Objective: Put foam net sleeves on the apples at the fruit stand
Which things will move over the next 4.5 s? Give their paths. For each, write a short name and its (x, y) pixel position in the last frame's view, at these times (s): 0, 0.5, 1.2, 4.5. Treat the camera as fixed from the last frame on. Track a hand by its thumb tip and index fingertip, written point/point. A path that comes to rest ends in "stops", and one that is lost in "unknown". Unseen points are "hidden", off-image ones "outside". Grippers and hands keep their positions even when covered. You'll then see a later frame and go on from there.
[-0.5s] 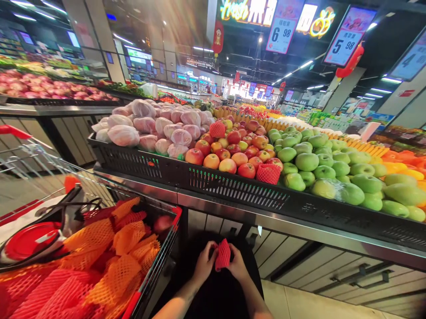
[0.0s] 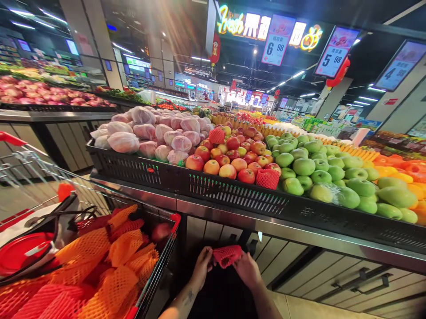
red foam net sleeve: (228, 256) (226, 241) (247, 184) (218, 268)
red apple: (246, 176) (246, 176) (246, 176) (219, 265)
left hand: (212, 249)/(212, 255) (210, 246)/(212, 250) (205, 246)/(213, 251) (209, 256)/(224, 264)
right hand: (245, 250)/(232, 253) (222, 250)/(229, 246) (237, 177)/(252, 170) (221, 244)/(224, 247)

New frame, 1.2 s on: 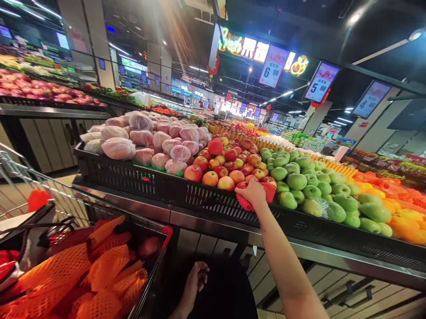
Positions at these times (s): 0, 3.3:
red foam net sleeve: (245, 197) (212, 287)
red apple: (242, 188) (214, 283)
left hand: (198, 262)/(206, 267) (203, 273)/(217, 282)
right hand: (235, 189)/(249, 183) (216, 260)/(218, 262)

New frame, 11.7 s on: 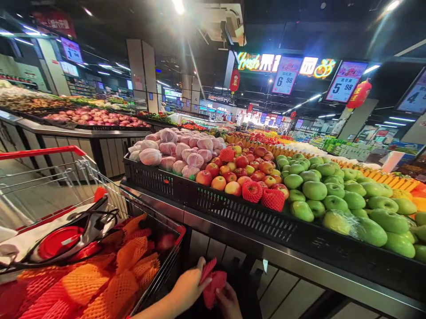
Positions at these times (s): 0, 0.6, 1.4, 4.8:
red foam net sleeve: (208, 269) (138, 257) (135, 258) (135, 258)
left hand: (207, 281)/(208, 265) (137, 280)/(140, 273) (202, 272)/(205, 278) unknown
right hand: (217, 290)/(214, 283) (225, 297)/(220, 285) (228, 287)/(218, 284) unknown

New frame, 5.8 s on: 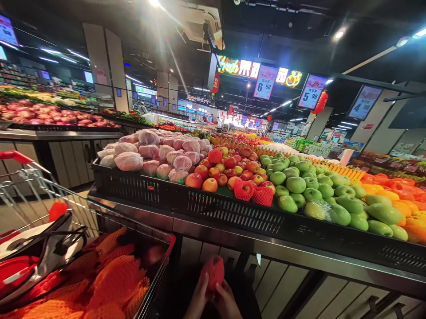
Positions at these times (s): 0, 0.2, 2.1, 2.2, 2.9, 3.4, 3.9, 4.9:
red foam net sleeve: (213, 273) (214, 270) (212, 277) (212, 277) (215, 281) (216, 284) (217, 280) (215, 200)
red-yellow apple: (213, 272) (214, 269) (213, 277) (213, 276) (216, 280) (218, 282) (219, 279) (215, 199)
right hand: (217, 284)/(213, 276) (222, 280)/(216, 276) (218, 280)/(220, 272) (224, 277)/(223, 267) unknown

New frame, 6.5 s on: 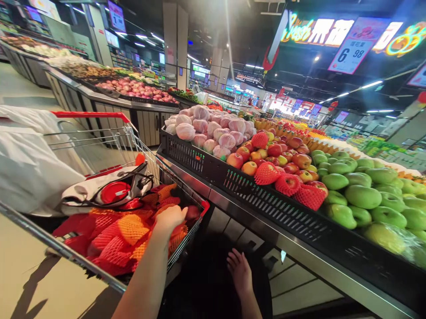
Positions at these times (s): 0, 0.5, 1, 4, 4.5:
red foam net sleeve: (166, 211) (211, 197) (241, 252) (236, 259) (236, 270)
red-yellow apple: (249, 168) (249, 168) (249, 168) (242, 213) (233, 245)
left hand: (186, 207)/(179, 212) (214, 211)/(213, 213) (231, 257)/(240, 251) (235, 209)/(245, 209) (231, 240)/(235, 241)

